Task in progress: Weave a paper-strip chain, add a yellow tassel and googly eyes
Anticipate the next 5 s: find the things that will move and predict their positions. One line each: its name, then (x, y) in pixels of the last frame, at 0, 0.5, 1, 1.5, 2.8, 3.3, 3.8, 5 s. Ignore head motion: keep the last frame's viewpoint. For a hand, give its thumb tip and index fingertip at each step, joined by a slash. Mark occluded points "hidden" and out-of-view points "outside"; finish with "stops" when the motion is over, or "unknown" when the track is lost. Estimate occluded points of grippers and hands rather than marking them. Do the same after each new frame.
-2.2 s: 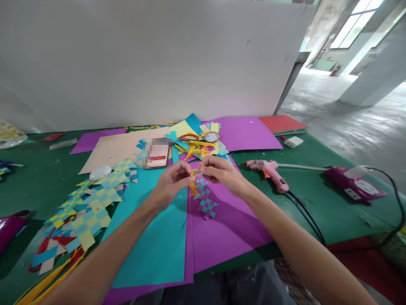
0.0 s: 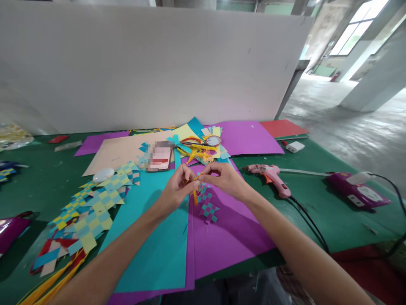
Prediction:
yellow thread tassel: (195, 190) (189, 195) (181, 194) (183, 200) (178, 197) (179, 198) (180, 197) (183, 199)
left hand: (200, 182)/(186, 182) (188, 179)/(177, 176) (196, 177)/(189, 177) (190, 177)/(180, 174) (183, 171)/(168, 185) (186, 167)/(173, 186) (187, 166)/(178, 184) (198, 171)/(192, 183)
right hand: (199, 178)/(202, 182) (203, 176)/(205, 176) (202, 186)/(202, 182) (206, 167)/(214, 182) (221, 160)/(228, 166) (219, 153)/(219, 159) (195, 185)/(198, 189) (203, 184)/(204, 190)

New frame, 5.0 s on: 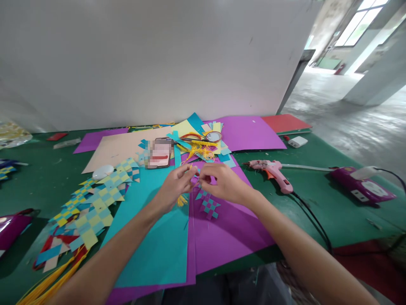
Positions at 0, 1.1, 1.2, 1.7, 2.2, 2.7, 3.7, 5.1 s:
yellow thread tassel: (183, 196) (176, 195) (175, 195) (175, 193) (191, 178) (179, 190) (193, 177) (194, 173)
left hand: (198, 167)/(191, 179) (185, 161)/(194, 173) (184, 159)/(192, 172) (186, 162)/(191, 174) (194, 184)/(190, 193) (186, 176)/(177, 189) (182, 167)/(194, 163) (188, 169)/(190, 173)
right hand: (203, 180)/(204, 186) (210, 159)/(212, 165) (213, 159)/(210, 158) (200, 185)/(202, 191) (198, 184)/(197, 185) (230, 153)/(230, 160) (211, 159)/(214, 164) (194, 176)/(197, 183)

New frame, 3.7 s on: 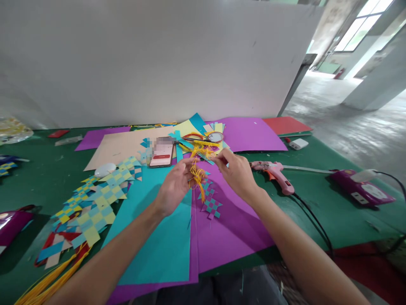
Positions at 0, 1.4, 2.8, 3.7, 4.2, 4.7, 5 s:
yellow thread tassel: (197, 176) (197, 173) (204, 178) (198, 180) (200, 183) (202, 185) (200, 189)
left hand: (187, 166)/(199, 162) (192, 168)/(193, 172) (199, 176)/(190, 188) (194, 173)/(186, 186) (199, 178)/(195, 187) (202, 182)/(194, 194) (202, 182)/(195, 193)
right hand: (214, 159)/(217, 163) (197, 176)/(201, 183) (217, 160)/(211, 161) (225, 151)/(222, 158) (212, 164)/(206, 162) (211, 167)/(217, 175) (206, 174)/(207, 175)

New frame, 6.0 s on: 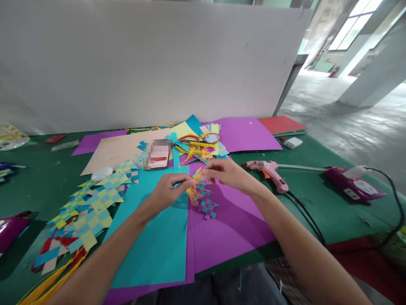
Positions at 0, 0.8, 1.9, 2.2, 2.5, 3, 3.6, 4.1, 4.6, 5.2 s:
right hand: (206, 169)/(208, 175) (204, 176)/(207, 179) (213, 178)/(215, 179) (244, 142)/(248, 151) (209, 162)/(215, 171) (214, 160)/(218, 165) (211, 158)/(213, 165) (220, 152)/(222, 162) (205, 168)/(206, 172) (206, 167)/(207, 172)

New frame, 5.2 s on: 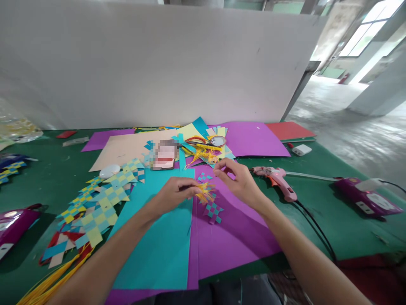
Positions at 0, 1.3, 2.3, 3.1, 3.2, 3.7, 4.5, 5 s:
yellow thread tassel: (204, 191) (207, 186) stops
left hand: (202, 188)/(199, 196) (205, 195)/(199, 193) (203, 191)/(198, 189) (204, 188)/(201, 186) (203, 185)/(201, 185) (199, 182)/(197, 187) stops
right hand: (215, 171)/(215, 176) (213, 174)/(215, 177) (220, 166)/(218, 169) (231, 160)/(229, 163) (232, 157)/(230, 165) (223, 167)/(226, 176) (220, 176)/(219, 181) (241, 159)/(242, 163)

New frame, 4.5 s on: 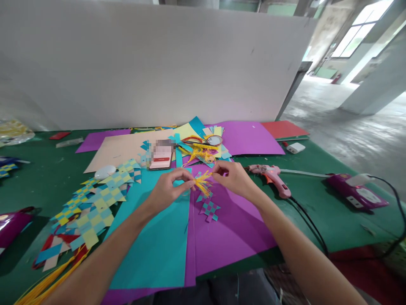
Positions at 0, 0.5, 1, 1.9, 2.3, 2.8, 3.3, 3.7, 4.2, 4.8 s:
yellow thread tassel: (201, 182) (201, 185) (188, 161) (182, 173) (194, 205) (199, 183) (202, 180) (220, 168) (189, 194) (198, 181)
left hand: (196, 181)/(194, 188) (194, 183)/(192, 189) (183, 168)/(183, 168) (182, 167)/(182, 169) (170, 160)/(182, 163) (200, 185)/(201, 196) (198, 187)/(192, 203) (197, 179)/(200, 168) (200, 185)/(206, 197) (200, 185)/(201, 200)
right hand: (216, 175)/(215, 179) (236, 157)/(237, 161) (214, 173)/(207, 169) (193, 194)/(205, 205) (203, 193)/(216, 199) (209, 169)/(216, 173) (227, 155)/(236, 161) (217, 159)/(222, 165) (206, 151)/(203, 159) (194, 185)/(195, 193)

